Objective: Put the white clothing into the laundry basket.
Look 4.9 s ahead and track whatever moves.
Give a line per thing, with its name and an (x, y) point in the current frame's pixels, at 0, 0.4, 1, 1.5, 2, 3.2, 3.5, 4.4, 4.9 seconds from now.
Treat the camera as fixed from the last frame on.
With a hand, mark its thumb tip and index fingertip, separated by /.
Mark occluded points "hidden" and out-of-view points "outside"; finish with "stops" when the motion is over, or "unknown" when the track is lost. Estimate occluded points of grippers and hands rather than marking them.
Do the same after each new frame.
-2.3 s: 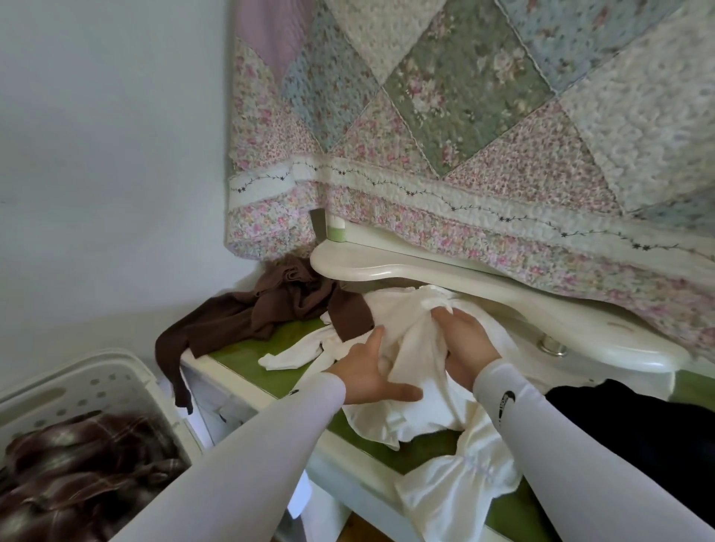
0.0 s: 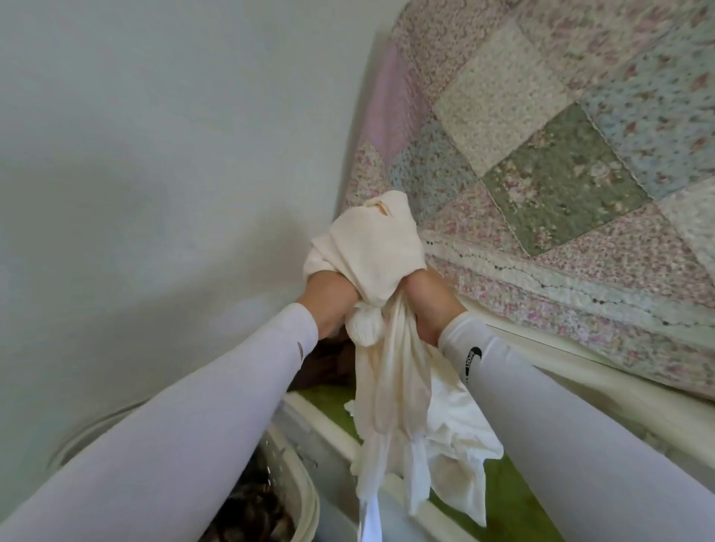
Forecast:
cream-white blouse: (385, 318) (244, 316) (148, 505) (194, 517) (171, 487) (143, 508) (161, 538) (190, 536) outside
left hand: (350, 300)/(344, 291) (215, 257)/(221, 246) (138, 472)/(127, 446) (232, 406)/(230, 397) (341, 501)/(340, 450) (110, 341)/(115, 353) (134, 523)/(147, 506) outside/(170, 480) unknown
right hand: (385, 263)/(374, 258) (235, 257)/(244, 238) (160, 471)/(175, 440) (295, 398)/(314, 413) (382, 440)/(382, 428) (254, 386)/(258, 405) (209, 438)/(224, 407) outside/(173, 489) outside/(182, 513)

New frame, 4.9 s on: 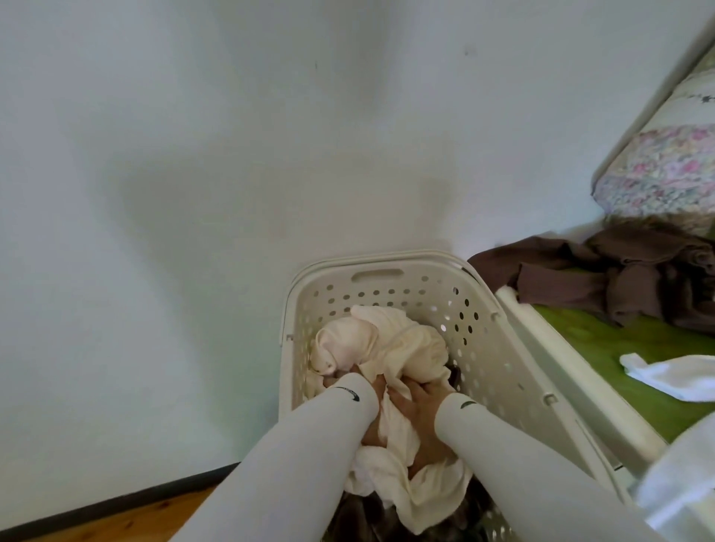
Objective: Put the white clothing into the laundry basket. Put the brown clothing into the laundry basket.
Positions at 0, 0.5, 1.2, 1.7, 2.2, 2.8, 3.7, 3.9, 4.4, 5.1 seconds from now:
cream-white blouse: (393, 413) (402, 421) (380, 335) stops
brown knit top: (620, 274) (620, 274) (620, 274) (620, 274) (620, 274) (685, 253) outside outside (434, 268) (389, 345)
right hand: (405, 461)/(385, 381) (424, 469)/(397, 362) (607, 407)/(605, 331) outside outside outside outside outside (462, 292)/(473, 223) (415, 363)/(412, 307)

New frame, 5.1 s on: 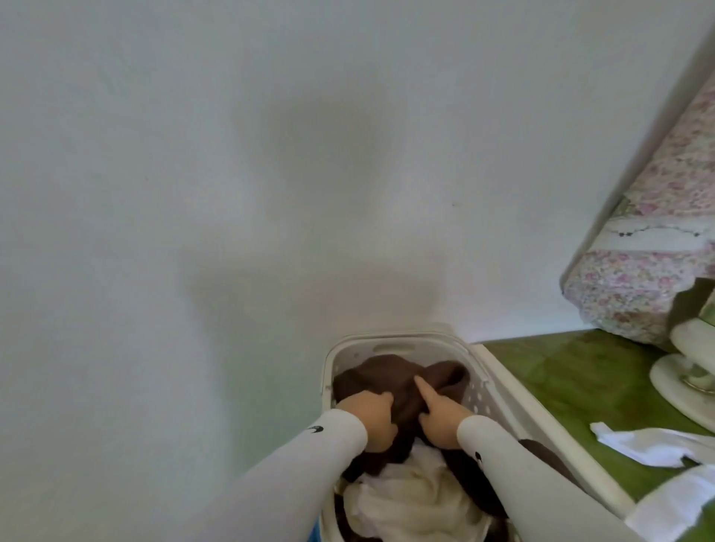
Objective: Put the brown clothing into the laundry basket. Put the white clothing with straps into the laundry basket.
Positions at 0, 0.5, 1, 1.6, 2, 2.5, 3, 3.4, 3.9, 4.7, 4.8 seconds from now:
brown knit top: (402, 397) (406, 409) (406, 410) (452, 417) stops
white garment with straps: (670, 453) (670, 453) (670, 453) (670, 453) (670, 453) (670, 453) outside outside outside (613, 299) (582, 273)
left hand: (397, 422)/(385, 405) (415, 429)/(409, 380) (408, 441)/(401, 398) (484, 366)/(470, 353) (656, 434)/(631, 401) outside/(703, 481) outside outside outside (574, 207)/(588, 182) (556, 180)/(575, 155)
right hand: (422, 415)/(420, 372) (417, 407)/(419, 383) (420, 428)/(421, 412) (548, 389)/(547, 363) outside outside outside outside outside (637, 335)/(630, 324) (607, 317)/(602, 310)

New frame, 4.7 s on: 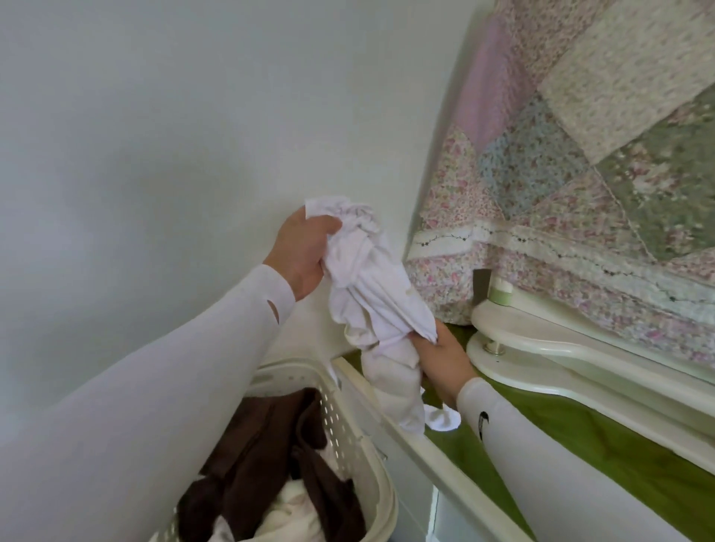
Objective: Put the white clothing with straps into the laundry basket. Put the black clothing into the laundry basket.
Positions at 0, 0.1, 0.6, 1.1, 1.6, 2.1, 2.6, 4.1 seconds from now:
white garment with straps: (374, 302) (348, 285) (250, 460) (270, 537) outside (289, 541) outside hidden
left hand: (335, 234)/(345, 213) (313, 215)/(322, 195) (232, 354)/(244, 350) outside (294, 432)/(284, 446) (352, 401)/(348, 410) (277, 369)/(258, 369) (576, 436)/(550, 398)
right hand: (409, 325)/(403, 317) (384, 315)/(379, 310) (268, 445)/(256, 434) (299, 466)/(300, 462) (349, 412)/(356, 405) (365, 396)/(363, 413) (344, 389)/(336, 409) outside

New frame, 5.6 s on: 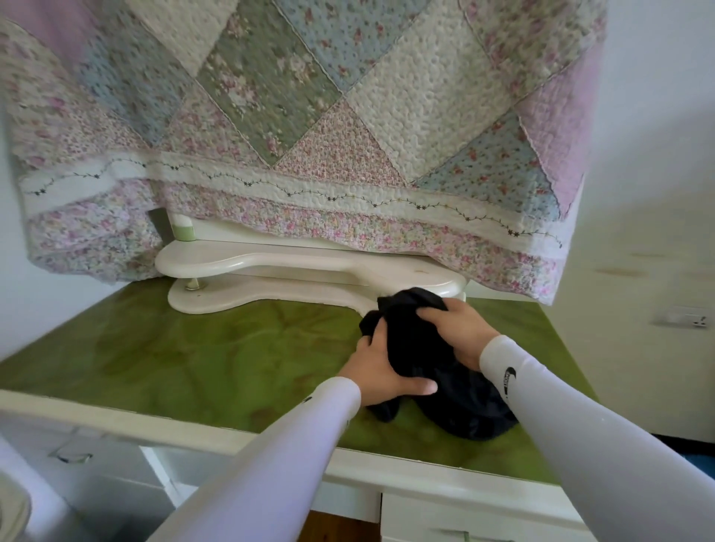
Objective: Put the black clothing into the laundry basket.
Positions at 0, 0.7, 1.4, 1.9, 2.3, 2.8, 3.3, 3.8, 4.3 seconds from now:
black garment: (436, 363) (294, 319) outside outside outside outside outside outside outside
left hand: (436, 386)/(389, 312) (272, 268)/(262, 248) outside outside outside outside outside outside outside
right hand: (416, 310)/(408, 311) (312, 249)/(313, 253) outside outside outside outside outside outside outside

